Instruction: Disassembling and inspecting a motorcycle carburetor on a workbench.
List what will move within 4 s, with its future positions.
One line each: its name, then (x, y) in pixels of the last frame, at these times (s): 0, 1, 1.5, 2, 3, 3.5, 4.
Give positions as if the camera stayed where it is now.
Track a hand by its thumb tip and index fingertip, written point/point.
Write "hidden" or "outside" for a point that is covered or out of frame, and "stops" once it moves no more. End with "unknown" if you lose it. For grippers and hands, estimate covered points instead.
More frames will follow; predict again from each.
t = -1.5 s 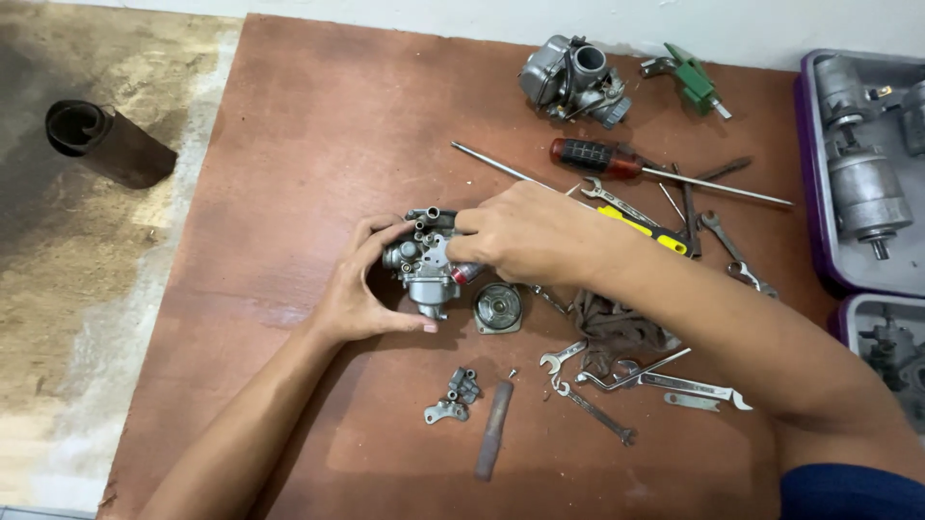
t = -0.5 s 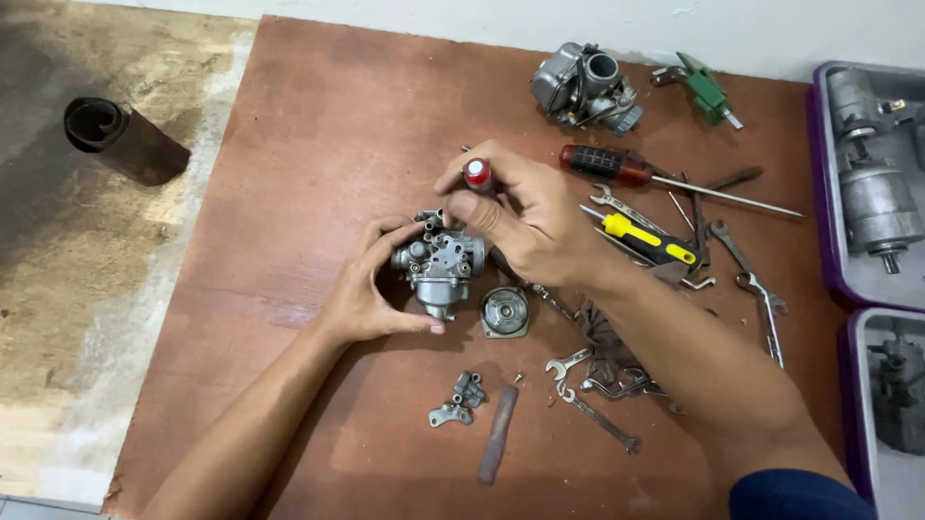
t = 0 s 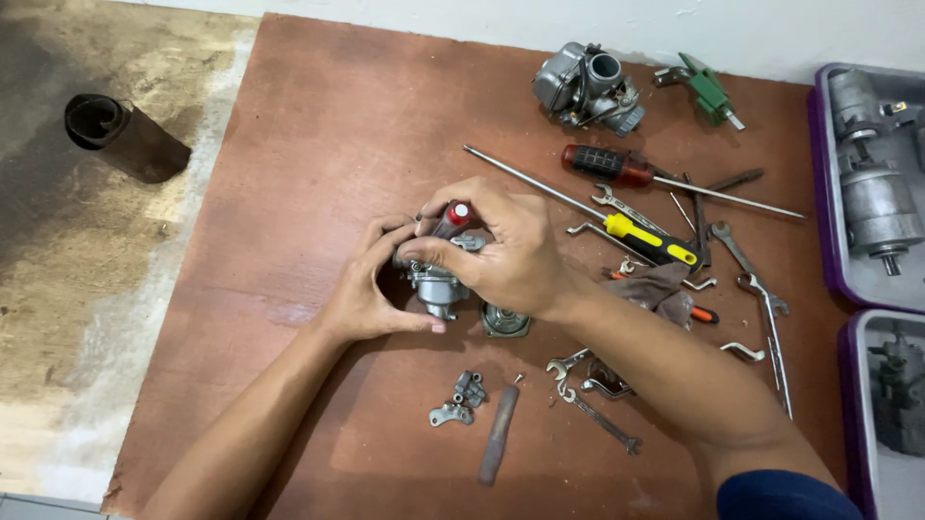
small screwdriver with clear handle and red cap: (454, 221) (440, 227) (430, 237) (421, 240) (426, 232) (434, 233) (434, 233)
left hand: (446, 330)/(427, 226) (447, 327)/(430, 235) (448, 324)/(428, 236) (446, 321)/(428, 245) (449, 323)/(424, 236) (447, 324)/(426, 228) (448, 324)/(426, 227)
right hand: (402, 240)/(424, 213) (409, 233)/(410, 192) (396, 237)/(400, 207) (394, 246)/(380, 204) (412, 244)/(407, 198) (413, 244)/(413, 200) (413, 238)/(401, 205)

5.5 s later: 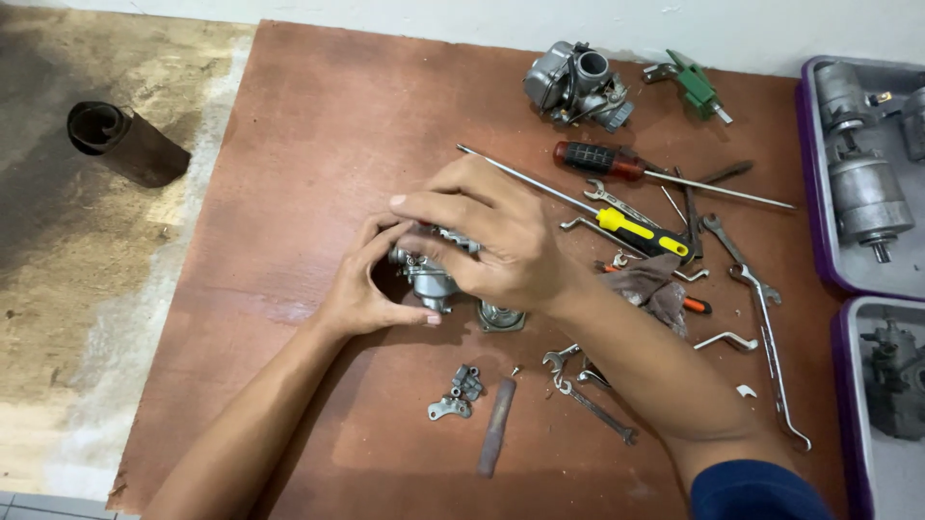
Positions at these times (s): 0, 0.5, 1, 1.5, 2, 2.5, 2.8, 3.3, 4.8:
right hand: (400, 240)/(396, 202) (415, 233)/(387, 203) (396, 261)/(391, 209) (410, 233)/(392, 199) (401, 250)/(392, 204) (410, 234)/(394, 198) (414, 233)/(396, 208) (395, 261)/(388, 220) (434, 241)/(414, 217)

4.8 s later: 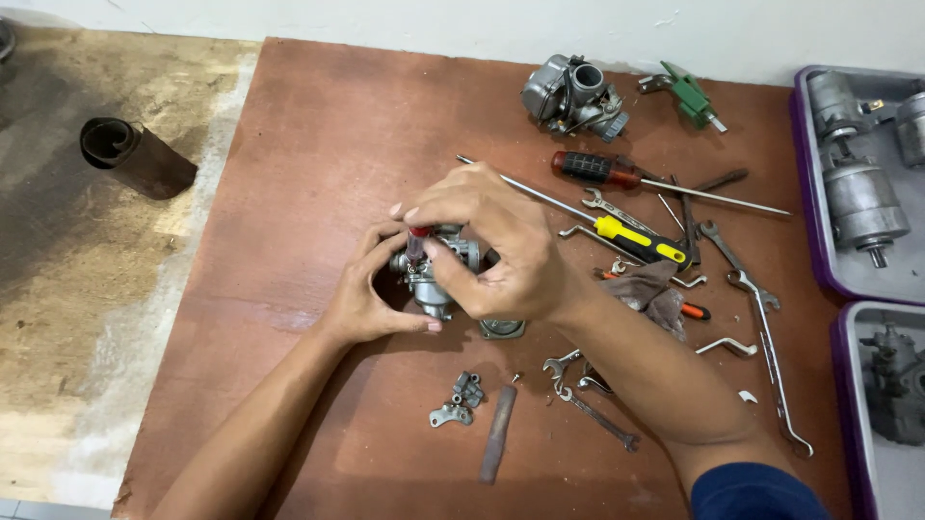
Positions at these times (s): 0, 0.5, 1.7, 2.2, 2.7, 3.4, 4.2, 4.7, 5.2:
right hand: (435, 247)/(415, 224) (409, 251)/(412, 231) (422, 241)/(417, 222) (427, 237)/(415, 212) (411, 257)/(410, 223) (426, 237)/(413, 216) (509, 200)/(472, 202) (624, 196)/(652, 173) (628, 185)/(647, 168)

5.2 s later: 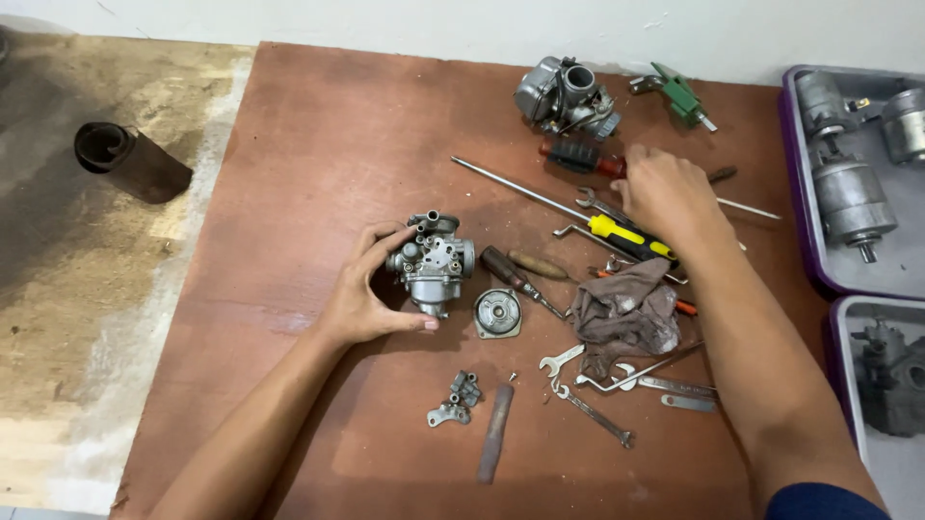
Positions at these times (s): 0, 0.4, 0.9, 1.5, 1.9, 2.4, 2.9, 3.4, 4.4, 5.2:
grey metal carburetor body with open top: (432, 266) (435, 265) (435, 263) (436, 263) (435, 264) (433, 263) (434, 264) (434, 267) (441, 256) (397, 279)
small screwdriver with clear handle and red cap: hidden hidden (504, 230) (516, 220) hidden hidden hidden (519, 356) stops
large screwdriver with red and black handle: (622, 169) (596, 96) (490, 133) (500, 134) (528, 157) (511, 211) (515, 223) stops
left hand: (441, 324)/(417, 231) (437, 327)/(421, 230) (438, 328)/(421, 229) (438, 328)/(423, 228) (443, 327)/(420, 228) (441, 326)/(419, 230) (441, 326)/(420, 230) (440, 329)/(418, 231) (454, 314)/(418, 263) (323, 233)/(412, 228)
right hand: (623, 187)/(642, 170) (577, 112)/(570, 75) (495, 147)/(480, 95) (494, 156)/(479, 98) (510, 174)/(520, 128) (517, 227)/(530, 213) (505, 322)/(493, 309) (488, 307)/(482, 300) (451, 266)/(462, 231) (432, 296)/(416, 280)

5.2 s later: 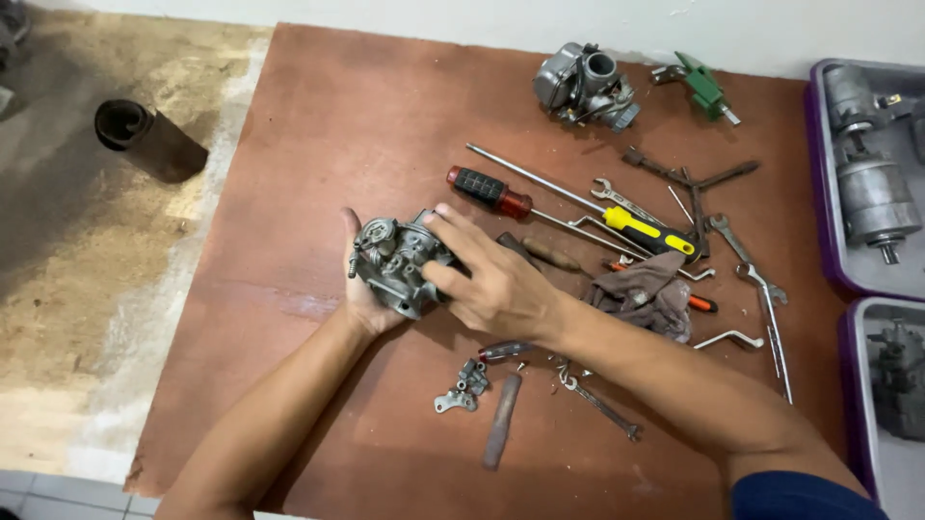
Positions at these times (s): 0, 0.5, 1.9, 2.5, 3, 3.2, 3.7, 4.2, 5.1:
grey metal carburetor body with open top: (403, 264) (405, 254) (481, 206) (485, 217) (493, 224) (495, 221) (495, 219) (487, 221) (452, 209)
left hand: (329, 218)/(418, 214) (334, 216)/(417, 216) (385, 217)/(419, 244) (491, 372)/(451, 378) (537, 373)/(518, 377) (531, 378)/(515, 380) (518, 393)/(513, 378) (523, 395)/(520, 379) (242, 185)/(284, 211)
right hand: (437, 282)/(422, 265) (436, 281)/(428, 256) (489, 235)/(508, 181) (492, 242)/(510, 189) (494, 251)/(516, 197) (500, 249)/(519, 194) (497, 249)/(517, 194) (495, 250)/(509, 195) (466, 193)/(468, 181)

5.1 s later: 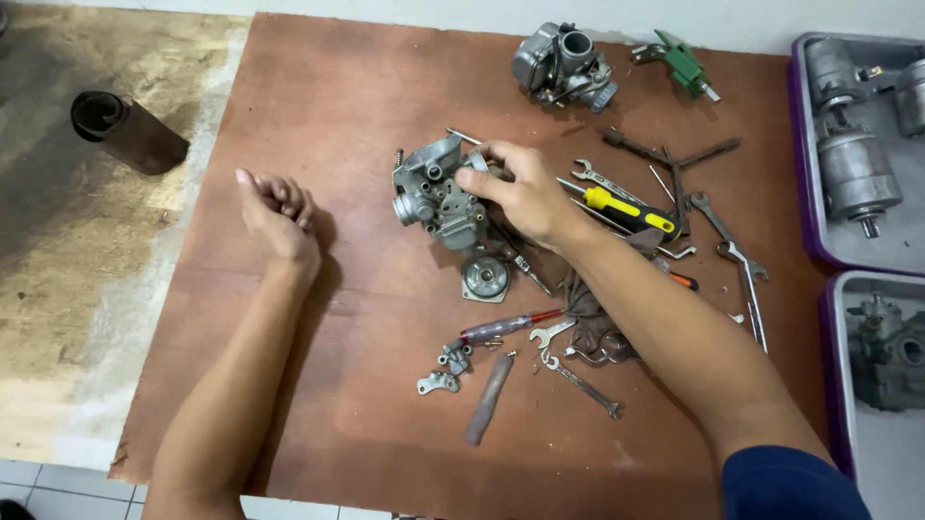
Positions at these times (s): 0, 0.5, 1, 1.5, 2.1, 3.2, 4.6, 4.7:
grey metal carburetor body with open top: (441, 194) (431, 202) (417, 207) (412, 203) (423, 207) (431, 206) (400, 206) (400, 205)
left hand: (232, 171)/(275, 198) (315, 193)/(345, 194) (326, 198)/(362, 188) (341, 205)/(373, 198) (383, 235)/(385, 206) (407, 258)/(387, 194) (321, 204)/(343, 152) (347, 218)/(354, 155)
right hand: (454, 177)/(457, 166) (434, 171)/(435, 179) (415, 174)/(418, 195) (418, 142)/(432, 188) (438, 198)/(433, 160) (475, 205)/(466, 173) (443, 210)/(393, 156) (444, 210)/(393, 158)

